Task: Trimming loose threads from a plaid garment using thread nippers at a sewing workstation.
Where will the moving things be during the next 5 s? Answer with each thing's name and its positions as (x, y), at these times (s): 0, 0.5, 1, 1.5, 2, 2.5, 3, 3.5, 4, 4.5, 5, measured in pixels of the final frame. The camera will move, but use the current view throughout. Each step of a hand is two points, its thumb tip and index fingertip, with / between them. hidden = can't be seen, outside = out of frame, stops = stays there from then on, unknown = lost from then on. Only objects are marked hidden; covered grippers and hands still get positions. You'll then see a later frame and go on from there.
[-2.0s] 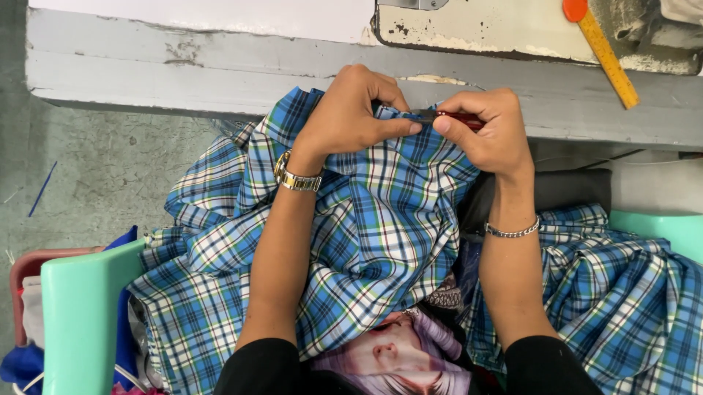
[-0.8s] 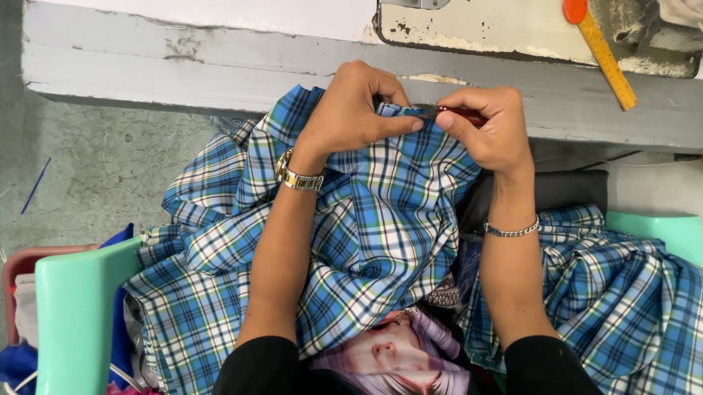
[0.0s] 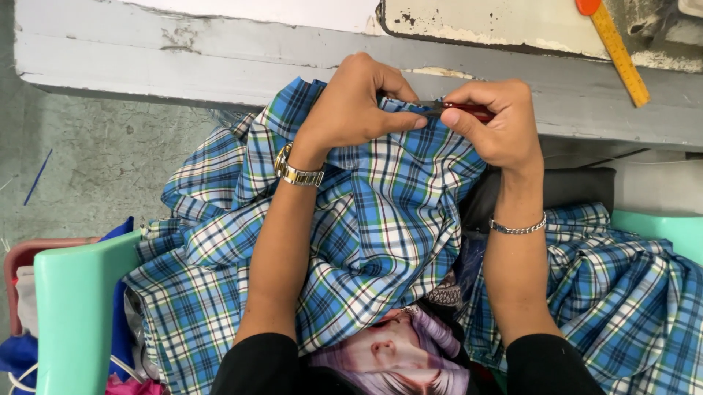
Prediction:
left hand: (430, 120)/(418, 120) (432, 120)/(418, 119) (431, 117)/(414, 119) (432, 118)/(393, 117) (433, 120)/(404, 120) (433, 124)/(398, 123) (434, 122)/(399, 124) (429, 126)/(398, 124) (431, 123)/(395, 123) stops
right hand: (441, 112)/(444, 117) (441, 111)/(444, 118) (440, 112)/(443, 119) (440, 110)/(443, 118) (439, 112)/(443, 117) (437, 114)/(441, 120) (439, 112)/(442, 122) (436, 118)/(440, 120) (439, 114)/(441, 122) (437, 114)/(441, 120) (434, 129)/(435, 120)

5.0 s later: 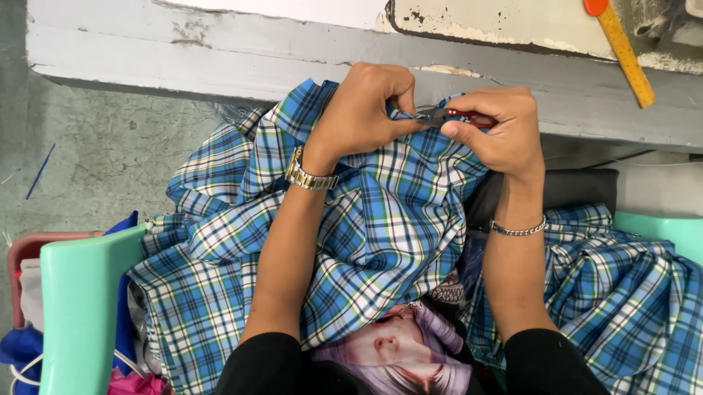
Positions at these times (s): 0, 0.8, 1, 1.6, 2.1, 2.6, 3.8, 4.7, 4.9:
red-handled thread nippers: (457, 116) (456, 118) (456, 118) (456, 117) (456, 115) (456, 113) (482, 107) (493, 94) (478, 84)
left hand: (436, 121)/(398, 119) (433, 124)/(403, 121) (432, 127)/(403, 120) (438, 130)/(403, 121) (439, 132)/(404, 119) (440, 126)/(405, 118) (413, 80)/(435, 91) (437, 112)/(430, 113) (437, 113)/(429, 113)
right hand: (441, 126)/(442, 118) (441, 128)/(442, 123) (441, 128)/(443, 120) (441, 128)/(442, 119) (440, 123)/(444, 119) (440, 122)/(445, 117) (446, 114)/(480, 118) (469, 107)/(485, 110) (491, 83)/(470, 107)

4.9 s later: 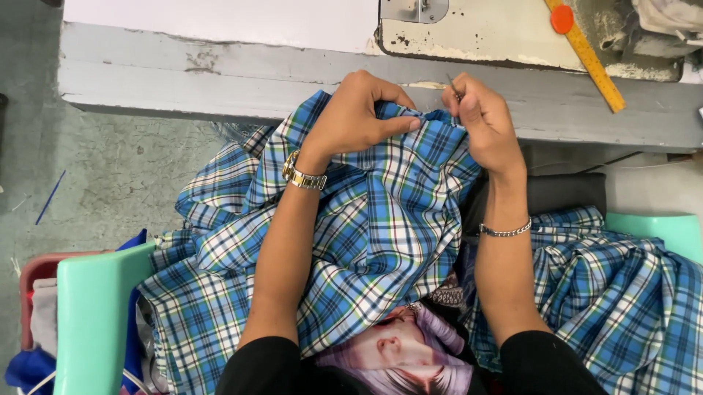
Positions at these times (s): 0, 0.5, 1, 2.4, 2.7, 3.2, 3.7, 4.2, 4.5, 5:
red-handled thread nippers: (459, 97) (443, 118) (442, 120) (441, 120) (439, 119) stops
left hand: (425, 124)/(417, 124) (425, 125)/(414, 125) (424, 127)/(414, 128) (423, 129)/(410, 133) (423, 126)/(410, 133) (422, 129)/(407, 136) (425, 125)/(404, 136) (422, 130)/(389, 130) stops
right hand: (469, 94)/(455, 117) (431, 127)/(425, 124) (428, 127)/(426, 125) (426, 120)/(433, 137) (425, 126)/(432, 134) (424, 124)/(435, 138) (423, 123)/(435, 138) (422, 125)/(435, 138) (421, 124)/(431, 137) (419, 121)/(432, 137)

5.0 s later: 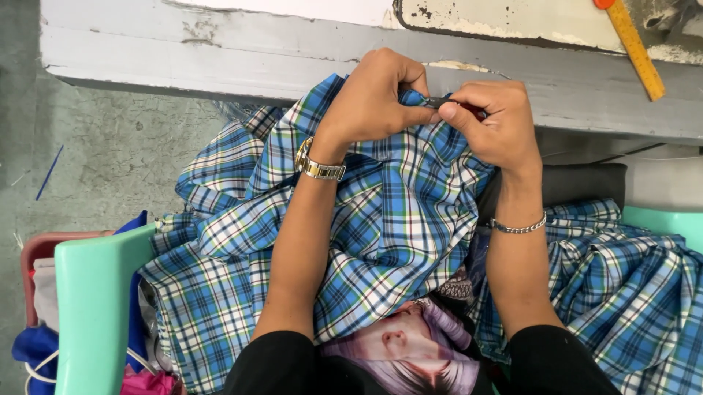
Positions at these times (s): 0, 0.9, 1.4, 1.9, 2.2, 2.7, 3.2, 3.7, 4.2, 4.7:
blue plaid garment: (366, 227) (367, 227) (367, 228) (367, 230) (365, 235) (354, 246) (356, 244) (363, 234) (361, 226) (360, 227)
red-handled thread nippers: (457, 105) (456, 105) (453, 103) (458, 104) (472, 105) (473, 132) (492, 112) (468, 55) (462, 87) (458, 88)
left hand: (446, 114)/(408, 113) (435, 110)/(406, 111) (436, 111)/(410, 110) (442, 112)/(408, 111) (445, 117)/(412, 115) (433, 99)/(428, 105) (433, 122)/(429, 110) (430, 89)/(416, 103) (429, 91)/(428, 93) (431, 93)/(426, 98)
right hand: (439, 105)/(451, 124) (435, 108)/(450, 123) (430, 106)/(448, 123) (439, 102)/(446, 122) (442, 120)/(446, 77) (446, 126)/(460, 135) (486, 101)/(482, 118) (484, 59)/(454, 50) (446, 85)/(453, 88) (440, 88)/(451, 91)

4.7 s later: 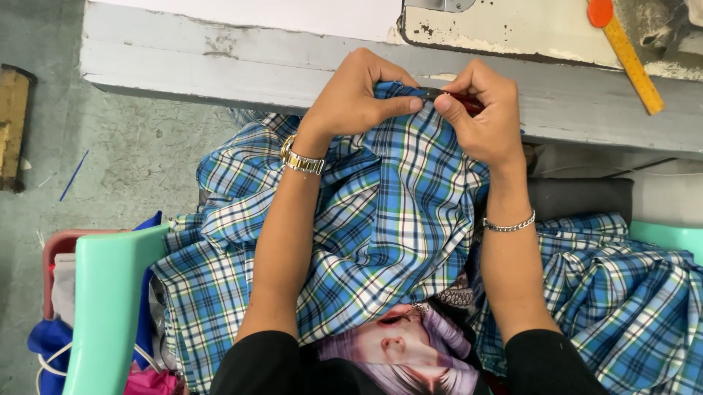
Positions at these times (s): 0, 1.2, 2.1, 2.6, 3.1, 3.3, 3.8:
left hand: (429, 102)/(424, 107) (430, 101)/(421, 111) (430, 103)/(420, 111) (428, 103)/(414, 115) stops

